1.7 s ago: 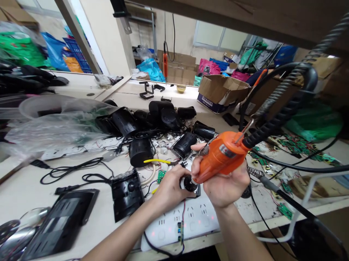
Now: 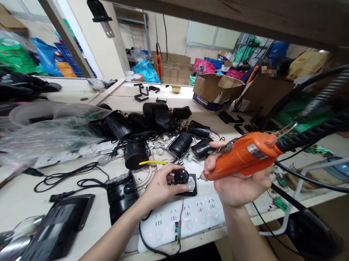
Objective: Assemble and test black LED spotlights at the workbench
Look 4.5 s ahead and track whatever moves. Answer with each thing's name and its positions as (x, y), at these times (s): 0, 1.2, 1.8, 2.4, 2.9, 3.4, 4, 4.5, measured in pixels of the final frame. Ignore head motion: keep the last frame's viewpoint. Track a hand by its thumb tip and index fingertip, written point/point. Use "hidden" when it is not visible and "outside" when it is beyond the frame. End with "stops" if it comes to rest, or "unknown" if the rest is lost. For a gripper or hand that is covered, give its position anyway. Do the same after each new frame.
orange electric screwdriver: (243, 157) (282, 169) (267, 163) (253, 156) (244, 153) (225, 150) (224, 148) (218, 149)
left hand: (186, 185)/(183, 168) (191, 180)/(183, 165) (187, 184)/(184, 168) (188, 187)/(186, 171) (190, 192)/(190, 178) (191, 194)/(190, 177) (194, 196)/(192, 175) (194, 197)/(191, 176)
right hand: (271, 159)/(221, 147) (346, 187)/(233, 148) (318, 176)/(238, 149) (291, 165)/(219, 145) (275, 154)/(213, 146) (259, 148)/(199, 144) (262, 149)/(200, 143) (254, 151)/(195, 147)

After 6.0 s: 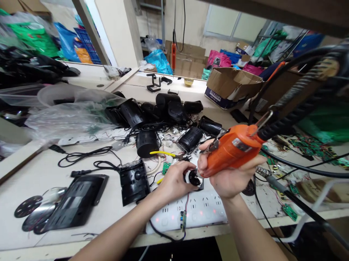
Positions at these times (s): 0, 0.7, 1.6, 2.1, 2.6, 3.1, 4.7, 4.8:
orange electric screwdriver: (232, 151) (256, 135) (276, 147) stops
LED motor module with black disc and wired circuit board: (193, 178) (185, 163) (152, 165) (171, 193) (142, 231) (146, 197) (194, 179) (194, 179)
black spotlight housing half with faceted lens: (134, 182) (134, 182) (134, 182) (134, 182) (134, 182) (134, 182) (122, 191) (125, 193)
left hand: (197, 188)/(196, 172) (189, 175)/(184, 160) (100, 191)/(99, 180) (114, 216)/(113, 205) outside/(125, 229) (143, 211)/(140, 190) (120, 182)/(121, 176) (123, 179)/(127, 173)
right hand: (271, 153)/(202, 149) (250, 139)/(255, 137) (155, 172)/(156, 173) (179, 199)/(178, 201) (162, 246)/(143, 260) (162, 205)/(149, 205) unknown

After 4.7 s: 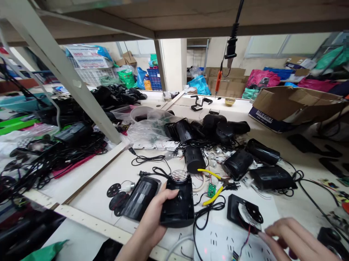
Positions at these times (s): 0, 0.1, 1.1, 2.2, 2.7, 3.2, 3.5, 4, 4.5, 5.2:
LED motor module with black disc and wired circuit board: (250, 215) (250, 215) (250, 215) (250, 215) (247, 210) (245, 204) (244, 203) (247, 201) (196, 190) (193, 189)
black spotlight housing half with faceted lens: (178, 201) (181, 204) (201, 235) (182, 195) (178, 197) (177, 190) (177, 190) (179, 193) (189, 206) (185, 204)
left hand: (178, 191)/(178, 185) (181, 189)/(183, 184) (191, 195)/(194, 186) (178, 179)/(186, 178) (176, 183)/(183, 181) (171, 173)/(183, 173) (170, 174)/(185, 178) (172, 179)/(186, 182) (182, 183)/(198, 186) (180, 182)/(199, 190)

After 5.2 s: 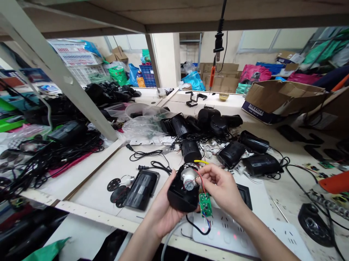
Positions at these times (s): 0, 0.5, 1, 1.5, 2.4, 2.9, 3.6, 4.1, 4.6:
LED motor module with black disc and wired circuit board: (189, 177) (187, 180) (185, 185) (180, 191) (194, 185) (185, 171) (176, 157) (182, 141) (175, 137)
black spotlight housing half with faceted lens: (183, 191) (183, 193) (182, 196) (179, 196) (193, 190) (184, 177) (173, 160) (181, 146) (172, 144)
black power cord with plug: (199, 228) (199, 228) (199, 228) (199, 228) (199, 228) (199, 228) (199, 228) (199, 194) (207, 178)
left hand: (177, 172)/(195, 178) (178, 173)/(195, 176) (179, 175)/(194, 178) (179, 178)/(189, 184) (194, 177)/(198, 180) unknown
right hand: (198, 178)/(196, 177) (197, 181)/(194, 180) (196, 185)/(198, 192) (194, 188)/(186, 194) (208, 179)/(196, 175) (11, 147)/outside (217, 168)/(215, 171) (202, 204)/(196, 196) (215, 180)/(211, 180)

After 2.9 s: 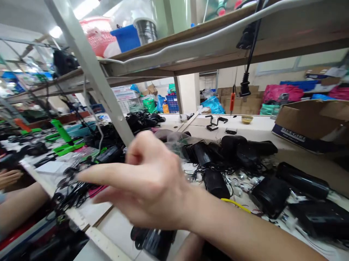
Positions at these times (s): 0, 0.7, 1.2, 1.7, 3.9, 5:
LED motor module with black disc and wired circuit board: (215, 217) (202, 193) (211, 178) (203, 173) hidden outside
black spotlight housing half with faceted lens: (212, 223) (199, 197) (209, 183) (199, 180) hidden outside
black power cord with plug: outside outside (236, 258) (249, 239) hidden hidden
right hand: (93, 190)/(81, 176) (256, 218)/(255, 223) outside/(229, 255) (255, 236)/(249, 235) unknown

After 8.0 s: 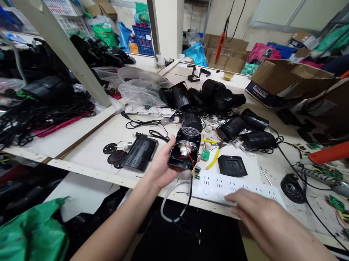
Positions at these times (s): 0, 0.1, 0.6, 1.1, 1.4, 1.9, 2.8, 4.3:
LED motor module with black disc and wired circuit board: (186, 149) (185, 147) (186, 150) (188, 151) (191, 153) (193, 153) (190, 156) (179, 166)
black spotlight housing half with faceted lens: (185, 150) (184, 150) (186, 155) (187, 157) (190, 158) (193, 158) (189, 159) (179, 160)
left hand: (175, 136)/(192, 140) (174, 137)/(191, 142) (175, 141)/(192, 145) (178, 142)/(195, 146) (184, 142)/(197, 147) (188, 139)/(199, 147) (187, 145)/(192, 148) (180, 167)/(182, 152)

